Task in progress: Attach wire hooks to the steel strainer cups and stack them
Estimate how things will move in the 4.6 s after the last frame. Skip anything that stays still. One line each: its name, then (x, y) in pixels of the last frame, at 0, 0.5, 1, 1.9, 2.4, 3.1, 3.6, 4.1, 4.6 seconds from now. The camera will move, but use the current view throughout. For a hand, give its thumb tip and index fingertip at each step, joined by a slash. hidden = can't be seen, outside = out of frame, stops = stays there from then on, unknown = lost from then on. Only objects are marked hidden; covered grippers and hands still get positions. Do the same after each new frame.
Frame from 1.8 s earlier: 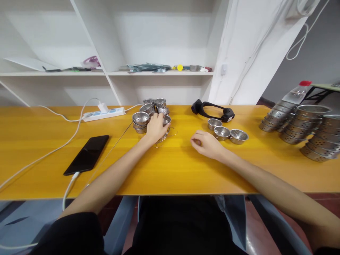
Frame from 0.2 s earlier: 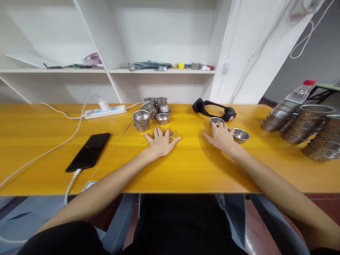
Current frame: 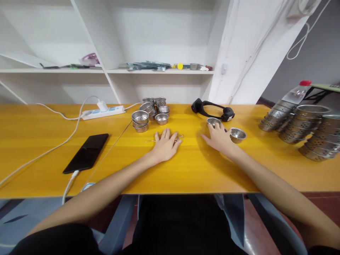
small steel strainer cup: (214, 123) (193, 127) (188, 133) (187, 138) (187, 138) (187, 135) (184, 133) (184, 137) (185, 139)
small steel strainer cup: (237, 135) (215, 128) (208, 127) stops
bunch of curved wire hooks: (171, 140) (187, 147) (193, 152) stops
curved wire hook: hidden hidden hidden (181, 131) (189, 132) (195, 125) (194, 132) (190, 135) (186, 137)
left hand: (180, 140)/(177, 133) (193, 151)/(194, 148) (197, 155)/(197, 158) (188, 128)/(184, 132) (189, 130)/(188, 132) (191, 143)/(186, 126) (185, 142)/(188, 123) (187, 146)/(191, 126) (189, 148)/(193, 129)
right hand: (203, 134)/(207, 126) (197, 138)/(191, 134) (197, 140)/(193, 141) (194, 139)/(189, 140) (189, 136)/(187, 137) (195, 126)/(192, 130) (197, 125)/(195, 135) (193, 129)/(194, 138) (188, 138)/(192, 146)

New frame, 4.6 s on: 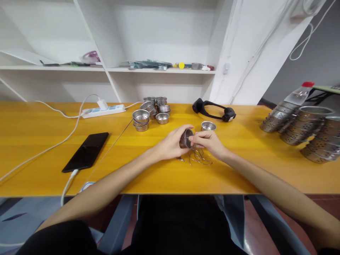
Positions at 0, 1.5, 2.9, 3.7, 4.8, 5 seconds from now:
small steel strainer cup: (186, 139) (186, 139) (186, 140) (191, 145) (190, 141) (190, 141)
left hand: (189, 148)/(194, 129) (191, 146)/(195, 133) (181, 144)/(198, 131) (192, 154)/(199, 126) (197, 154)/(198, 122) (197, 155)/(198, 123)
right hand: (189, 138)/(193, 146) (188, 141)/(191, 149) (187, 145)/(185, 147) (197, 137)/(190, 138) (195, 141)/(189, 137) (196, 141)/(189, 136)

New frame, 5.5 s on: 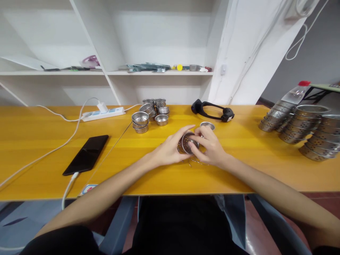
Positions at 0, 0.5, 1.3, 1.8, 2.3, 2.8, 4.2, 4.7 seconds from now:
small steel strainer cup: (189, 143) (189, 141) (166, 112) (163, 114) (160, 117) stops
small steel strainer cup: (207, 126) (207, 126) (207, 126) (207, 126) (205, 129) (198, 128) (194, 131) (194, 131)
small steel strainer cup: hidden hidden hidden hidden hidden (200, 136) hidden (210, 136)
left hand: (194, 155)/(196, 126) (193, 152)/(196, 125) (171, 116)/(167, 105) (167, 117)/(161, 112) (183, 137)/(181, 137) (187, 146)/(187, 148) (181, 129)/(179, 130) (190, 134)/(190, 134)
right hand: (191, 143)/(187, 141) (191, 142)/(189, 141) (195, 136)/(192, 137) (195, 135)/(194, 138) (199, 131)/(202, 135) (192, 138)/(192, 133) (194, 130)/(190, 135) (189, 139)/(190, 143)

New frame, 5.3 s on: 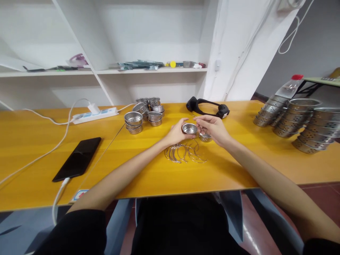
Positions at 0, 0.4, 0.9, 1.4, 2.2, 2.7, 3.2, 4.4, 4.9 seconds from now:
small steel strainer cup: (190, 130) (178, 131) (179, 136) (180, 139) (179, 143) (179, 145) (179, 146) (177, 143) (177, 139)
curved wire hook: (194, 122) (191, 133) (184, 134) (183, 136) (182, 142) (183, 143) (182, 144) (177, 143) (178, 140)
left hand: (196, 137)/(191, 119) (176, 141)/(183, 119) (179, 144)/(186, 124) (178, 143)/(188, 130) (182, 150)/(187, 131) (182, 150)/(184, 140) (183, 151)/(185, 140) (180, 148)/(186, 135) (182, 147)/(185, 128)
right hand: (196, 120)/(195, 120) (192, 122)/(196, 131) (187, 128)/(194, 137) (184, 132)/(191, 141) (180, 141)/(188, 149) (180, 141)/(189, 149) (179, 144)/(189, 152) (178, 149)/(177, 151) (182, 144)/(183, 147)

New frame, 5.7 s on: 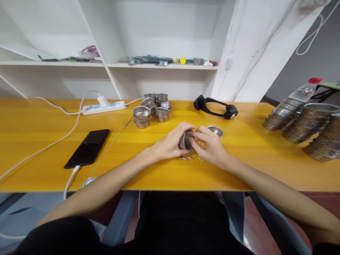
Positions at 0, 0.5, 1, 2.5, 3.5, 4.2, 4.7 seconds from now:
small steel strainer cup: (186, 140) (186, 141) (168, 107) (163, 108) stops
small steel strainer cup: (215, 132) (215, 132) hidden (213, 132) (208, 132) (198, 127) (198, 127)
left hand: (191, 149)/(196, 129) (190, 148)/(198, 132) (175, 112)/(170, 99) (186, 136)/(184, 133) (188, 139)/(190, 138) (183, 145)/(180, 139) (175, 140)/(172, 142)
right hand: (192, 138)/(186, 136) (188, 144)/(188, 149) (198, 132)/(194, 135) (205, 132)/(210, 129) (200, 134)/(202, 128) (191, 129)/(192, 123) (191, 130)/(192, 124)

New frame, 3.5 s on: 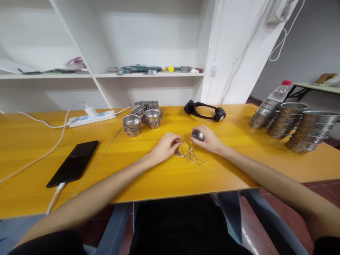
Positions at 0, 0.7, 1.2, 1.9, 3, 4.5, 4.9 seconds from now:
small steel strainer cup: (198, 135) (189, 131) (189, 131) (190, 133) (187, 132) (189, 135) (187, 135)
curved wire hook: hidden hidden (170, 144) (176, 134) (178, 135) (180, 137) hidden
left hand: (180, 144)/(181, 142) (174, 150)/(172, 144) (166, 145)/(163, 148) (170, 134)/(172, 134) (176, 137)/(176, 134) (178, 139)/(179, 137) (185, 145)/(181, 130)
right hand: (191, 138)/(192, 132) (182, 133)/(182, 127) (182, 134)/(183, 128) (186, 129)/(184, 129) (182, 136)/(178, 137) (193, 130)/(191, 131) (190, 129)/(189, 132)

